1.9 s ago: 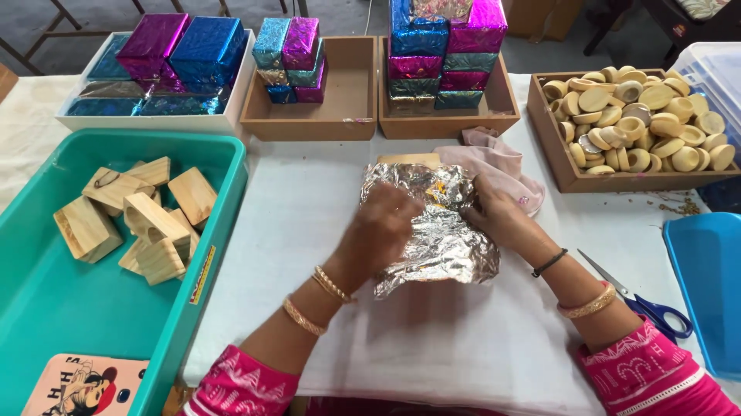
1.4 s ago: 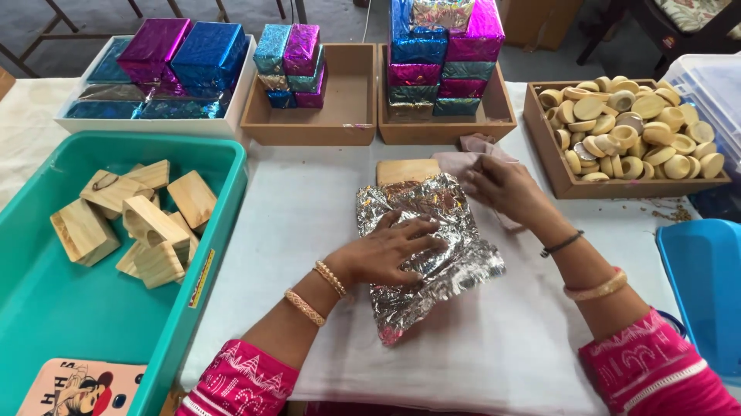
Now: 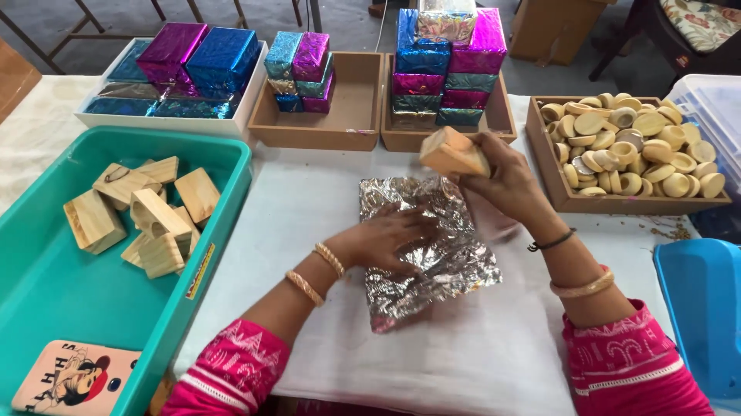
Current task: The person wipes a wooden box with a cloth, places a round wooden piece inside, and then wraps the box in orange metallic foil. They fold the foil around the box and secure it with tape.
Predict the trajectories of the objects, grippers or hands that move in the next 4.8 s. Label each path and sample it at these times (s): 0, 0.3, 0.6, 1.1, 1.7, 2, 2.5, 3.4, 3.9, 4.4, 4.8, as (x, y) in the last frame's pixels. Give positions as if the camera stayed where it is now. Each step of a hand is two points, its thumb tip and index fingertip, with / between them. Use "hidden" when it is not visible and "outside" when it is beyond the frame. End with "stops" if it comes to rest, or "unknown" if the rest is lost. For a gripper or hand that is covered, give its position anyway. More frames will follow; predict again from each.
orange and silver foil sheet: (426, 252) (418, 241) (414, 239) (430, 228) (420, 236) (413, 233) (421, 220) (421, 220) (416, 221) (422, 202) (422, 217)
rectangular wooden box: (454, 154) (425, 212) (399, 219) (532, 122) (416, 205) (413, 207) (425, 214) (424, 220) (420, 212) stops
pale pink cloth: (492, 214) (481, 169) (470, 177) (517, 211) (512, 206) (512, 203) (522, 247) (514, 204) (528, 173) stops
left hand: (419, 275)/(441, 233) (414, 249)/(446, 204) (417, 217)/(437, 197) (420, 247)/(445, 188) (411, 238)/(434, 168) (393, 232)/(422, 172) (420, 232)/(407, 208) (408, 240)/(402, 213) (387, 179)/(370, 150) (370, 172)/(372, 146) (386, 183)/(391, 178)
right hand: (455, 185)/(463, 149) (436, 233)/(423, 195) (414, 249)/(402, 203) (525, 147)/(550, 112) (430, 230)/(435, 192) (433, 234)/(432, 198) (454, 226)/(452, 183) (481, 173)/(493, 161) (458, 195)/(476, 174) (465, 179)/(469, 156) (464, 184)/(479, 166)

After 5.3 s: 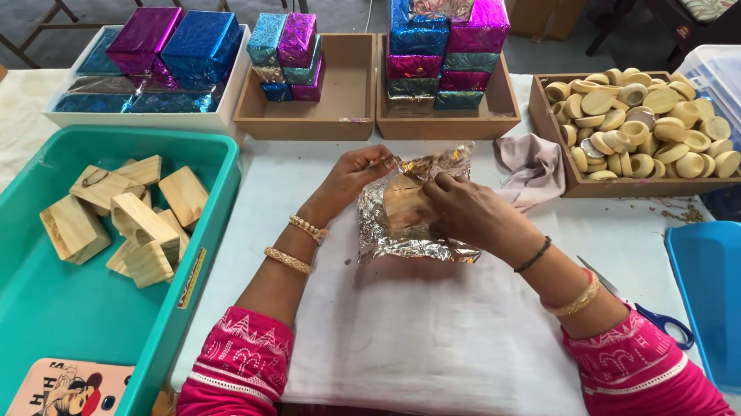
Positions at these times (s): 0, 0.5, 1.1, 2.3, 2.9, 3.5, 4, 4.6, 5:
orange and silver foil sheet: (415, 206) (411, 214) (414, 218) (423, 216) (418, 215) (421, 216) (419, 222) stops
rectangular wooden box: (408, 206) (406, 208) (425, 216) hidden hidden hidden hidden hidden hidden
left hand: (392, 165)/(392, 170) (390, 174)/(393, 181) (391, 207)/(393, 207) (407, 223)/(418, 181) (401, 225)/(421, 180) (399, 228)/(419, 179) (396, 225)/(418, 180) stops
right hand: (432, 228)/(431, 193) (427, 224)/(430, 191) (443, 221)/(456, 204) (452, 214)/(444, 209) (439, 229)/(432, 187) (484, 201)/(472, 180) (469, 250)/(462, 243) (455, 213)/(453, 174) (471, 204)/(481, 182)

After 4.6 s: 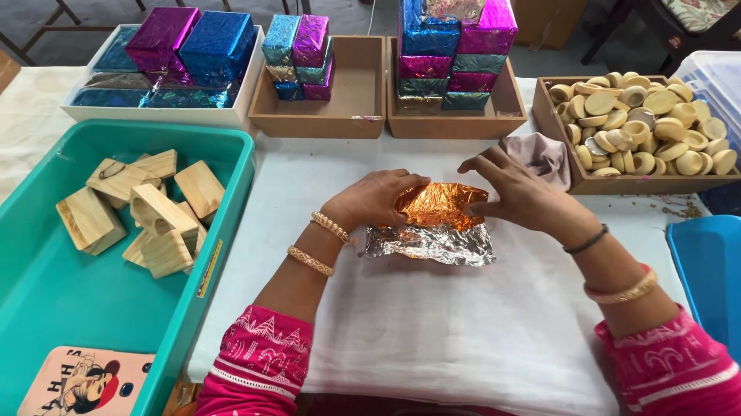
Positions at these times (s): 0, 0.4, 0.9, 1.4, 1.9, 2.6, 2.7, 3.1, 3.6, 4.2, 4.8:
left hand: (404, 225)/(428, 180) (405, 223)/(428, 180) (404, 224)/(428, 179) (405, 224)/(429, 180) (405, 224)/(428, 182) (399, 224)/(430, 178) (393, 218)/(427, 177) (370, 179)/(390, 169) (391, 183)/(393, 173) (433, 266)/(436, 249) (429, 219)/(425, 216)
right hand: (467, 209)/(464, 172) (480, 203)/(490, 182) (476, 215)/(486, 192) (476, 230)/(484, 207) (496, 191)/(500, 179) (438, 225)/(428, 198) (438, 225)/(427, 198) (439, 224)/(429, 199) (440, 225)/(429, 201) (436, 227)/(429, 204) (442, 223)/(440, 212)

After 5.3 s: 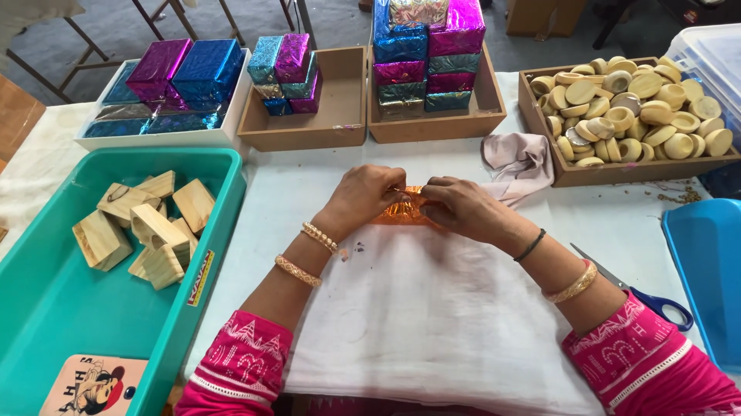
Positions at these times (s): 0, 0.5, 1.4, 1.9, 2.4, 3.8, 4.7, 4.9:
left hand: (404, 194)/(394, 189) (402, 197)/(395, 187) (390, 183)/(374, 180) (412, 205)/(415, 196) (416, 206)/(414, 192) (394, 190)/(397, 182) (413, 213)/(413, 192) (407, 212)/(407, 190)
right hand: (423, 216)/(423, 205) (424, 208)/(426, 200) (421, 198)/(423, 186) (420, 197)/(424, 185) (458, 174)/(461, 167) (428, 205)/(413, 191) stops

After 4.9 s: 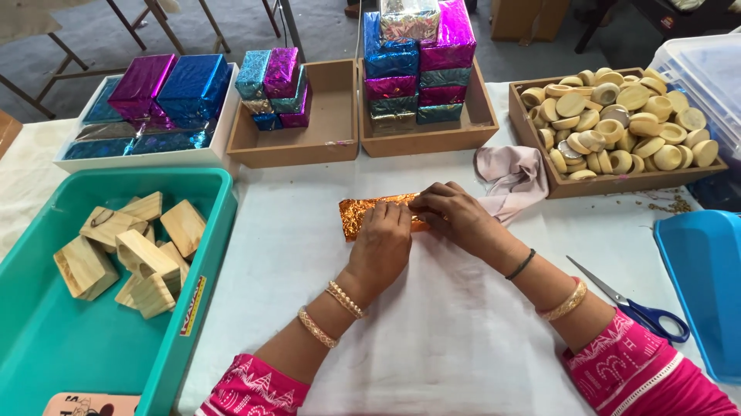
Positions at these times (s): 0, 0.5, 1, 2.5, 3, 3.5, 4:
piece of clear tape: hidden hidden hidden outside outside (532, 227) (394, 201)
left hand: (404, 228)/(402, 206) (426, 246)/(414, 201) (423, 254)/(411, 205) (412, 252)/(405, 207) (416, 252)/(406, 205) stops
right hand: (425, 220)/(413, 206) (439, 212)/(435, 199) (595, 217)/(594, 204) outside outside (536, 244)/(544, 234) (396, 201)/(404, 197)

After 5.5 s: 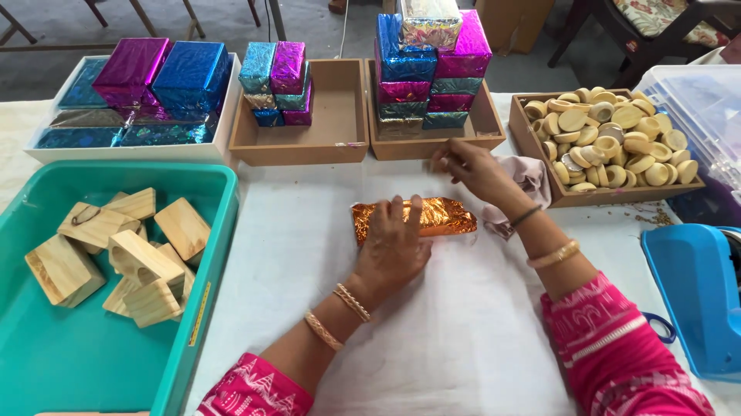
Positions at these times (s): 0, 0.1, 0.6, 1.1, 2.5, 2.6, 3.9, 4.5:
orange and silver foil sheet: (415, 217) (415, 216) (413, 181) (434, 173) (425, 194) stops
left hand: (427, 243)/(416, 197) (421, 240)/(407, 190) (408, 210)/(382, 178) (430, 221)/(401, 172) (431, 178)/(426, 166) (430, 178)/(426, 167) (429, 171)/(426, 164) (408, 168)/(407, 156)
right hand: (440, 169)/(435, 166) (448, 160)/(449, 160) (423, 219)/(425, 222) (442, 187)/(436, 151) (448, 165)/(456, 158) (464, 146)/(469, 140) (427, 186)/(442, 141) (428, 188)/(437, 148)

